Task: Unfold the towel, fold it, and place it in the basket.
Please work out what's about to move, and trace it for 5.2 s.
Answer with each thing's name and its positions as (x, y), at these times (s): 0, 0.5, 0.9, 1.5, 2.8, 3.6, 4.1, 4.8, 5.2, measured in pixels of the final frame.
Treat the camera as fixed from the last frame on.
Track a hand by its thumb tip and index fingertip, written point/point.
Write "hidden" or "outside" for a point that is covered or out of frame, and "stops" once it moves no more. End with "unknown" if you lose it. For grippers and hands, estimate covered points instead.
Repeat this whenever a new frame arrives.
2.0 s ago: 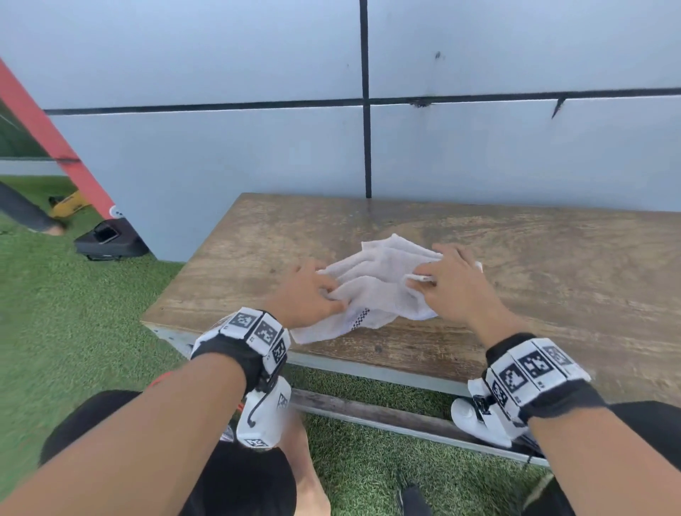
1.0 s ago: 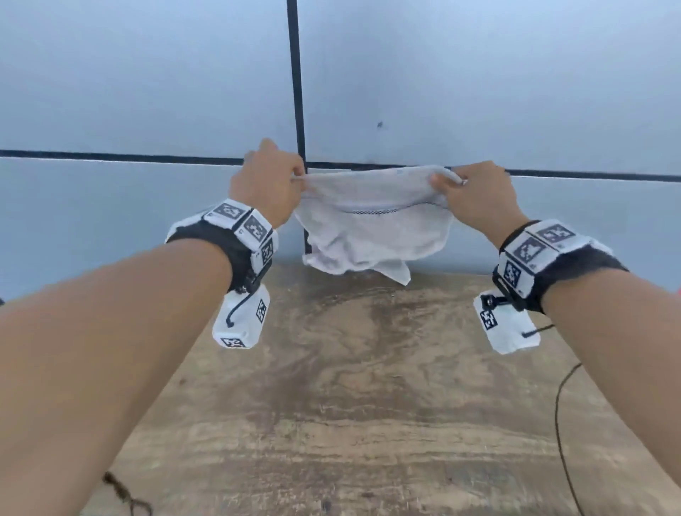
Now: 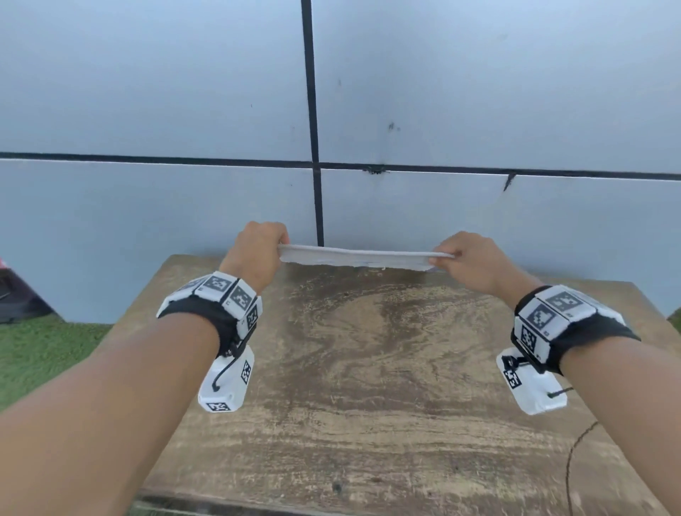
white towel with checkered stripe: (359, 259) (365, 335) (373, 395) (376, 451) (379, 367) (380, 367) (386, 346) (394, 306) (376, 478)
left hand: (268, 250)/(282, 252) (266, 353)/(260, 366) (261, 388)/(243, 403) (255, 407)/(247, 413) (311, 284)/(303, 281) (309, 300)/(301, 298) (301, 256)/(289, 257) (269, 283)/(252, 288) (240, 515)/(236, 503)
right hand: (433, 258)/(438, 273) (467, 371)/(509, 404) (506, 423)/(500, 443) (490, 430)/(479, 452) (439, 293)/(446, 295) (460, 313)/(460, 318) (492, 270)/(494, 256) (529, 315)/(532, 312) outside/(517, 503)

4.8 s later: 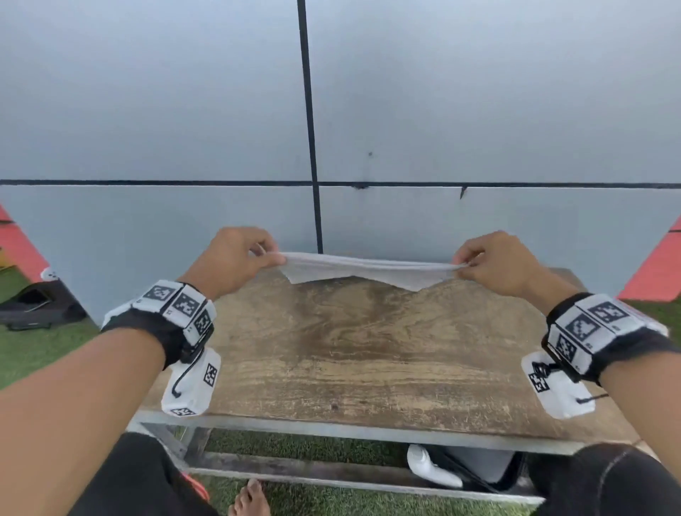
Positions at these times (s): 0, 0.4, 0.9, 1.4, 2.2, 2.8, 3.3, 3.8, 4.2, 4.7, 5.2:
white towel with checkered stripe: (368, 269) (360, 384) (362, 359) (362, 363) (358, 308) (355, 334) (354, 336) (353, 335) (354, 338) (358, 382) (358, 380)
left hand: (287, 255)/(276, 260) (270, 406)/(265, 408) (292, 316)/(289, 323) (294, 322)/(293, 319) (283, 322)/(278, 314) (277, 339)/(268, 357) (279, 352)/(269, 360) (348, 329)/(344, 308) (345, 339)/(340, 312) (351, 367)/(350, 345) (349, 371)/(344, 340)
right hand: (458, 274)/(457, 270) (461, 406)/(453, 397) (432, 328)/(432, 332) (427, 331)/(427, 328) (440, 330)/(437, 317) (446, 340)/(455, 349) (438, 358)/(452, 368) (353, 332)/(355, 309) (357, 339)/(362, 314) (357, 370)/(356, 342) (360, 375)/(368, 339)

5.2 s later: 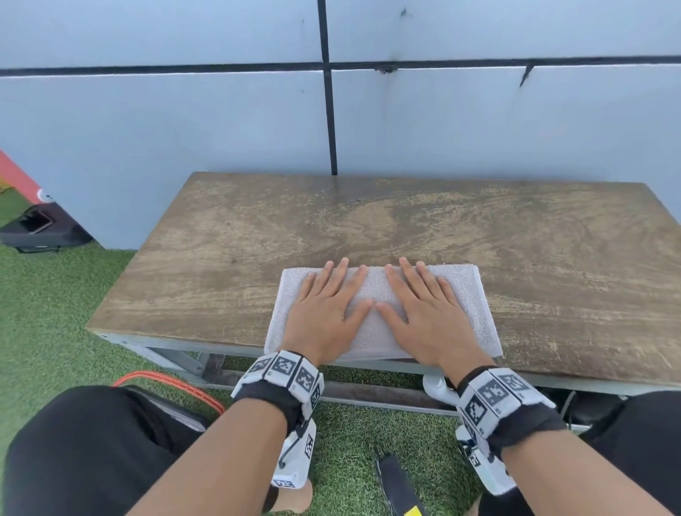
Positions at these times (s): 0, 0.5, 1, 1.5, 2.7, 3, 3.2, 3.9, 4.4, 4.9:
white towel with checkered stripe: (379, 309) (374, 310) (386, 291) (409, 272) (382, 307) (379, 306) (372, 299) (378, 291) (275, 218) outside
left hand: (368, 298)/(363, 264) (338, 296)/(325, 261) (328, 305)/(307, 292) (337, 288)/(357, 263) (336, 263)/(332, 288) (355, 274)/(335, 274) (337, 254)/(335, 244) (371, 294)/(338, 298) (257, 213)/(250, 187) outside
right hand: (382, 303)/(391, 264) (407, 296)/(428, 260) (424, 288)/(410, 256) (401, 337)/(389, 300) (424, 282)/(429, 310) (411, 275)/(416, 259) (396, 299)/(393, 275) (391, 303)/(400, 274) (317, 209)/(309, 200) outside

